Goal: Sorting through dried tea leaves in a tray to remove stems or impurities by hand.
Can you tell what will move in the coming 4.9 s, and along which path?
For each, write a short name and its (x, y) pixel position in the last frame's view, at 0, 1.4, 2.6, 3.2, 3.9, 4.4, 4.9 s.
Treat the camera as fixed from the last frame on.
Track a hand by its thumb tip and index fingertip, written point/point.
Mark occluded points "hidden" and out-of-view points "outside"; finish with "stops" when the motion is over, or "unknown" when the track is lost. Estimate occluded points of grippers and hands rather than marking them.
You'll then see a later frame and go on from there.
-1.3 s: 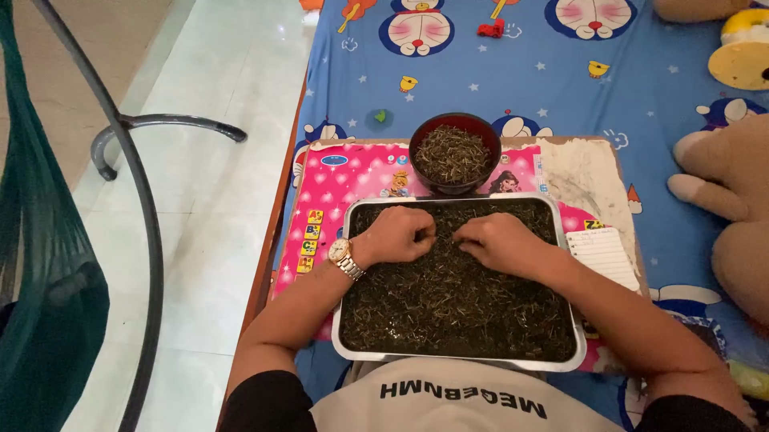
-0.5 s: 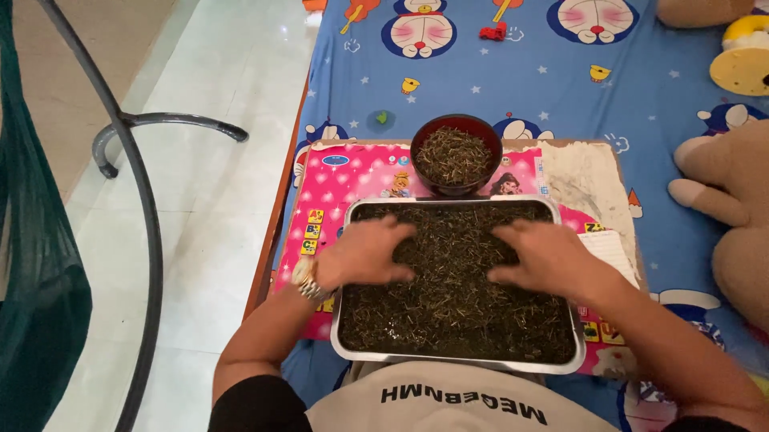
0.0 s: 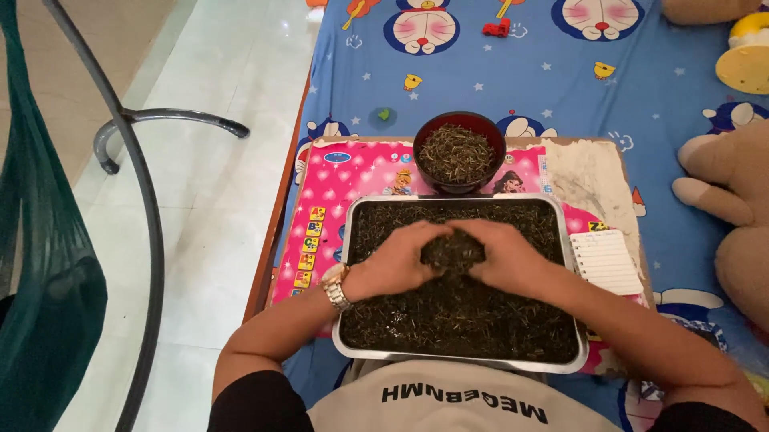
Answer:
left hand: (444, 270)/(456, 230) (438, 254)/(440, 248) (440, 255)/(437, 250) (437, 245)/(443, 242) (442, 260)/(436, 249) (437, 255)/(433, 253) (440, 246)/(429, 247)
right hand: (470, 268)/(444, 223) (466, 243)/(457, 237) (459, 257)/(463, 248) (464, 244)/(459, 239) (460, 255)/(464, 243) (459, 249)/(466, 251) (460, 251)/(465, 250)

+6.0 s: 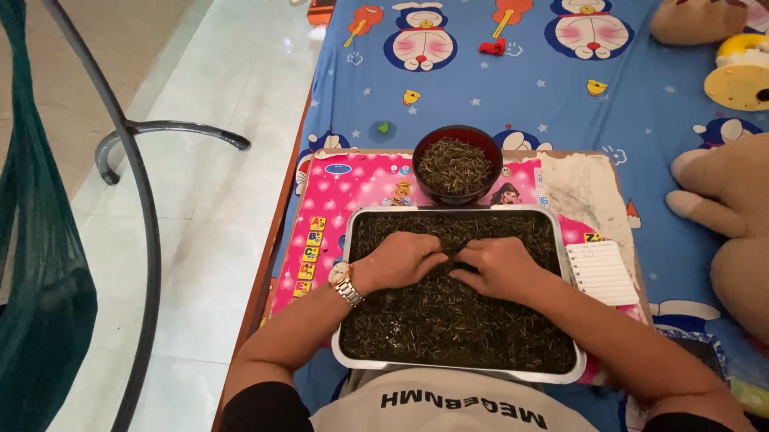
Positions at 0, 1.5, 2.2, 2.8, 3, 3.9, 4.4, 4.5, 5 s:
left hand: (446, 256)/(431, 260) (449, 162)/(440, 161) (435, 278)/(441, 265) (435, 261)/(435, 250) (430, 262)/(432, 251) (424, 250)/(422, 246) stops
right hand: (455, 269)/(459, 262) (451, 268)/(462, 258) (455, 283)/(453, 271) (460, 267)/(463, 263) (458, 259)/(462, 256) (460, 256)/(464, 257) (459, 255)/(463, 256) stops

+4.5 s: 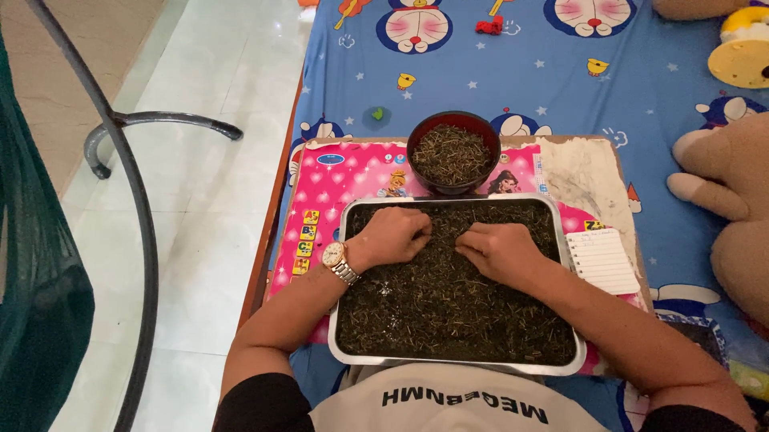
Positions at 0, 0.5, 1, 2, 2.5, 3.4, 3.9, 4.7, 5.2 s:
left hand: (425, 239)/(424, 233) (426, 243)/(426, 236) (432, 250)/(430, 239) (430, 249)/(430, 243) (431, 237)/(428, 236) (463, 169)/(460, 154) (430, 262)/(435, 251) (441, 240)/(436, 239) (444, 228)/(448, 227)
right hand: (458, 246)/(461, 248) (459, 241)/(457, 240) (464, 233)/(458, 232) (471, 274)/(472, 257) (446, 294)/(456, 263) (455, 284)/(459, 265) (464, 261)/(462, 255) (458, 250)/(459, 247) (457, 248)/(457, 238)

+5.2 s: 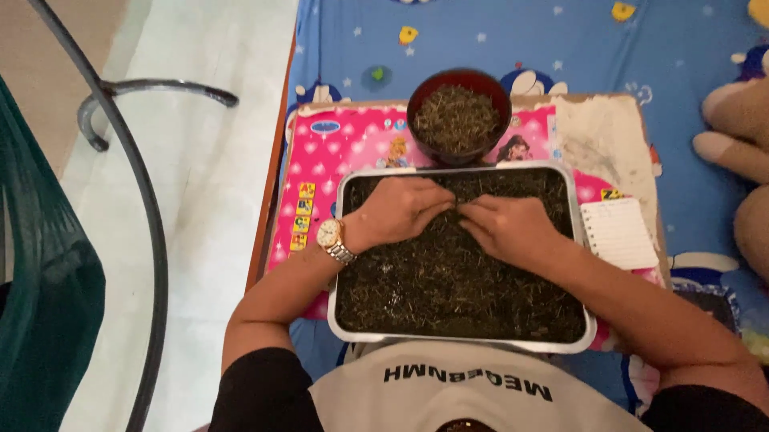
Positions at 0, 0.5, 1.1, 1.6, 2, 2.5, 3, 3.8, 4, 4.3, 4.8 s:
pinch of tea stems: (457, 204) (455, 108) hidden hidden hidden hidden hidden hidden hidden hidden hidden
left hand: (448, 203)/(453, 202) (456, 108)/(453, 124) (445, 148)/(446, 156) (446, 237)/(423, 228) (439, 227)/(434, 225) (431, 215)/(434, 213) (443, 206)/(446, 202) (446, 90)/(446, 90) (458, 77)/(458, 76) (459, 62)/(457, 60) (432, 136)/(428, 133)
right hand: (462, 223)/(462, 212) (463, 218)/(461, 209) (500, 189)/(491, 185) (498, 190)/(495, 183) (484, 192)/(479, 185) (494, 192)/(508, 202) (488, 192)/(482, 187) (419, 145)/(414, 152) (302, 209)/(292, 198) (299, 234)/(293, 199) (455, 184)/(444, 171)

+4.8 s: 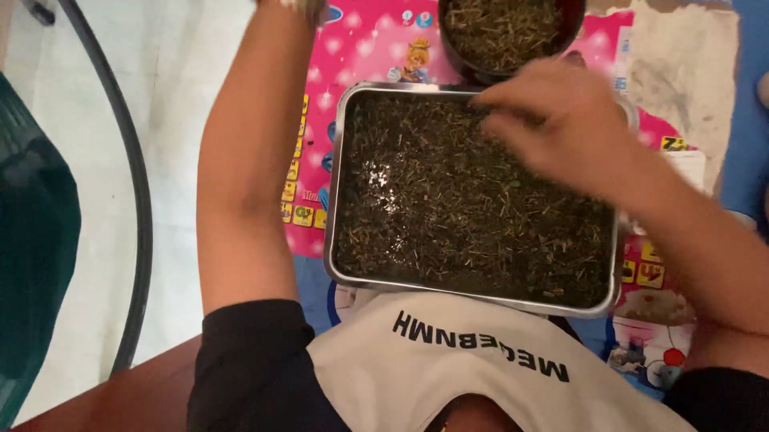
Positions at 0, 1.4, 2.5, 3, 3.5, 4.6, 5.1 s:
left hand: (463, 47)/(459, 42) (394, 121)/(389, 127) (413, 148)/(404, 138) (433, 137)/(432, 136) (465, 111)/(451, 114) (444, 166)/(447, 162) (452, 150)/(444, 146)
right hand: (485, 121)/(474, 102) (510, 74)/(508, 75) (469, 133)/(483, 138) (488, 163)/(511, 164) (504, 175)/(497, 173) (499, 197)/(514, 200) (496, 199)/(509, 203)

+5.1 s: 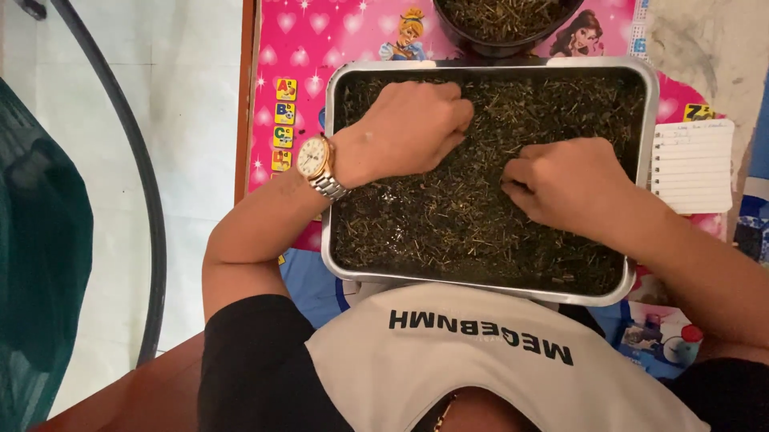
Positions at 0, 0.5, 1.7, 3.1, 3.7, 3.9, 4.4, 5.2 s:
left hand: (460, 132)/(451, 127) (487, 134)/(474, 122) (450, 124)/(440, 121) (445, 116)/(451, 116) (439, 115)/(435, 114) (479, 45)/(466, 54) (457, 97)/(455, 85) (443, 141)/(442, 132)
right hand: (510, 182)/(524, 185) (528, 156)/(531, 155) (496, 117)/(504, 103) (513, 92)/(506, 89) (517, 102)/(532, 112) (490, 124)/(511, 116) (517, 112)/(516, 111) (541, 155)/(528, 152)

